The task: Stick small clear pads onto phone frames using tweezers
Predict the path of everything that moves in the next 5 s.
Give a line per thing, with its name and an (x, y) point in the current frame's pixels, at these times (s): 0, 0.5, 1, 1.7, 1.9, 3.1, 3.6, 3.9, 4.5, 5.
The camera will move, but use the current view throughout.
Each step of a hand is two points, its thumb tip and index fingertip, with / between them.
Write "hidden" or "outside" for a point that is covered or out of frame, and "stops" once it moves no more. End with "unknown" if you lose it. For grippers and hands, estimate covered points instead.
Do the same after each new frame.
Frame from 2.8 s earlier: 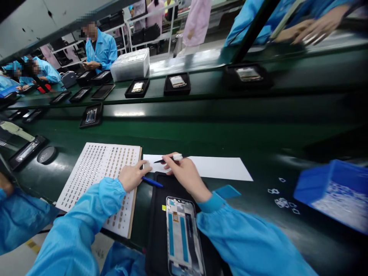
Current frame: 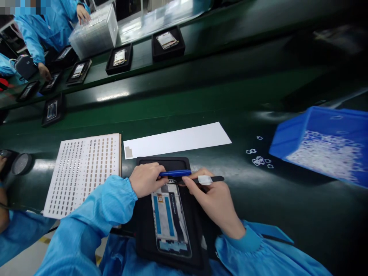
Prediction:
black tweezers with white tape: (202, 180) (196, 183) (190, 193) (211, 188) (240, 186) hidden (173, 171) (194, 163) (218, 160) (198, 161)
blue pen-shaped pick tool: (174, 174) (173, 173) (173, 173) (139, 228) (124, 224) (288, 54) (238, 66) (202, 75) (142, 253) (181, 245)
black tray with phone frame: (170, 215) (170, 215) (170, 215) (172, 215) (174, 206) (103, 99) stops
black tray with phone frame: hidden hidden hidden (324, 31) (324, 31) (324, 31) (305, 35) (224, 57) (169, 206) (170, 206)
left hand: (166, 179)/(164, 177) (166, 179)/(163, 178) (166, 179)/(163, 177) (144, 241)/(138, 203) (137, 227)/(132, 190) (294, 66)/(289, 67) (281, 75)/(271, 69) (200, 89)/(196, 83) (135, 251)/(136, 240) (166, 228)/(170, 217)
right hand: (184, 176)/(188, 185) (180, 179)/(183, 185) (175, 185)/(177, 193) (198, 175)/(187, 166) (229, 170)/(217, 155) (174, 172)/(162, 163) (170, 168)/(164, 163) (190, 162)/(181, 155) (201, 156)/(200, 148) (184, 162)/(181, 154)

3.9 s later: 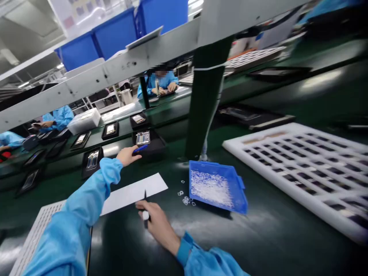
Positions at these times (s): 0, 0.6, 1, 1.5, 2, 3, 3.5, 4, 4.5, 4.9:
black tweezers with white tape: (145, 212) (157, 207) (147, 210) (131, 209) (136, 205) (125, 213) (131, 211) (212, 185) (139, 213) (139, 223)
blue pen-shaped pick tool: (140, 150) outside outside (42, 210) (60, 203) (85, 230) (94, 210) (93, 211) (108, 214) (113, 221)
black tray with phone frame: (147, 141) (129, 267) (131, 268) (128, 265) stops
left hand: (141, 157)/(139, 153) outside outside (54, 200)/(58, 208) (70, 205)/(68, 203) (105, 222)/(99, 222) (107, 210)/(103, 212) (107, 213)/(102, 213) (119, 217)/(118, 217) (124, 224)/(123, 223)
right hand: (143, 212)/(136, 206) (145, 206)/(147, 199) (138, 213)/(138, 206) (131, 211)/(124, 203) (130, 209)/(129, 198) (111, 217)/(116, 209) (119, 218)/(123, 212) (206, 186)/(205, 182) (139, 215)/(131, 214) (137, 227)/(128, 221)

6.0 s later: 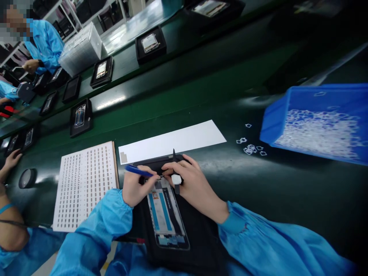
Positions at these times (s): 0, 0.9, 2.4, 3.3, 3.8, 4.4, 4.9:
black tweezers with white tape: (176, 173) (237, 163) (136, 144) (134, 145) (189, 169) (183, 170) (181, 170)
blue pen-shaped pick tool: (141, 172) (164, 195) (134, 172) (135, 172) (127, 170) (158, 166) (160, 168)
left hand: (153, 172)/(152, 172) (147, 183)/(156, 178) (121, 169)/(130, 159) (121, 169)/(131, 159) (123, 164)/(128, 158) (155, 172)/(153, 176) (155, 173)/(155, 174)
right hand: (174, 176)/(162, 171) (207, 157)/(210, 152) (126, 145)/(130, 149) (125, 147)/(131, 148) (169, 165)/(180, 170) (167, 170)/(172, 175) (166, 169)/(171, 174)

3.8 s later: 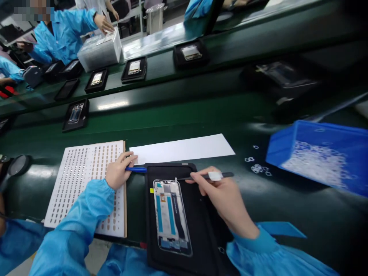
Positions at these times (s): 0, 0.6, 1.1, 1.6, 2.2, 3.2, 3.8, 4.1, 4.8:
black tweezers with white tape: (208, 176) (199, 178) (196, 177) (197, 177) (197, 181) (241, 226) (256, 273) (244, 268) outside
blue pen-shaped pick tool: (136, 170) (169, 171) (171, 173) (174, 175) (177, 177) (148, 243) (100, 156) (103, 123) (117, 123)
black tray with phone frame: (174, 216) (174, 216) (174, 216) (174, 216) (174, 216) (175, 213) (139, 139) (130, 112) (98, 108)
left hand: (133, 163)/(139, 158) (167, 177)/(162, 180) (166, 177)/(164, 178) (167, 179)/(165, 177) (168, 179)/(165, 178) (147, 240)/(146, 212) (122, 162)/(115, 148) (115, 126)/(109, 121) (127, 127)/(120, 117)
right hand: (189, 170)/(196, 177) (182, 175)/(184, 181) (181, 174)/(184, 181) (182, 174)/(185, 181) (180, 177)/(187, 185) (229, 215)/(211, 207) (236, 263)/(224, 248) (245, 263)/(220, 248) (349, 151)/(341, 146)

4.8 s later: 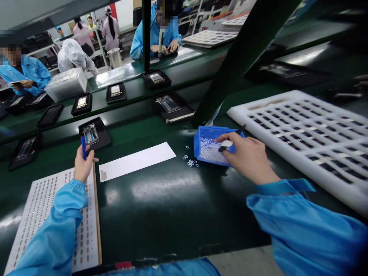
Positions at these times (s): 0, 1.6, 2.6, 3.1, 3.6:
black tweezers with white tape: (230, 141) (237, 155) (157, 174) (153, 169) (155, 170)
blue pen-shaped pick tool: (84, 149) (161, 117) hidden hidden (138, 248)
black tray with phone frame: (171, 105) (167, 103) (141, 213) (142, 205) (143, 210)
left hand: (93, 151)/(87, 143) (161, 124)/(158, 120) unknown
right hand: (221, 144)/(218, 142) (224, 147)/(224, 146) (151, 177)/(147, 169) (150, 173)/(144, 168) (148, 174)/(146, 168)

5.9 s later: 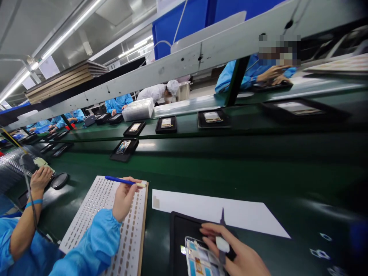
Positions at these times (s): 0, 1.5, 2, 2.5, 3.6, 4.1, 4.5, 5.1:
black tweezers with white tape: hidden (232, 236) hidden hidden (234, 252) stops
blue pen-shaped pick tool: (125, 181) (172, 209) (166, 212) (169, 218) (193, 228) (203, 236) (195, 228) (200, 234)
left hand: (136, 183)/(134, 182) (194, 218)/(183, 215) (185, 222)/(176, 218) (186, 229)/(184, 226) (207, 238)/(208, 239) (213, 243)/(211, 242) (210, 239)/(209, 240) (213, 242)/(212, 242)

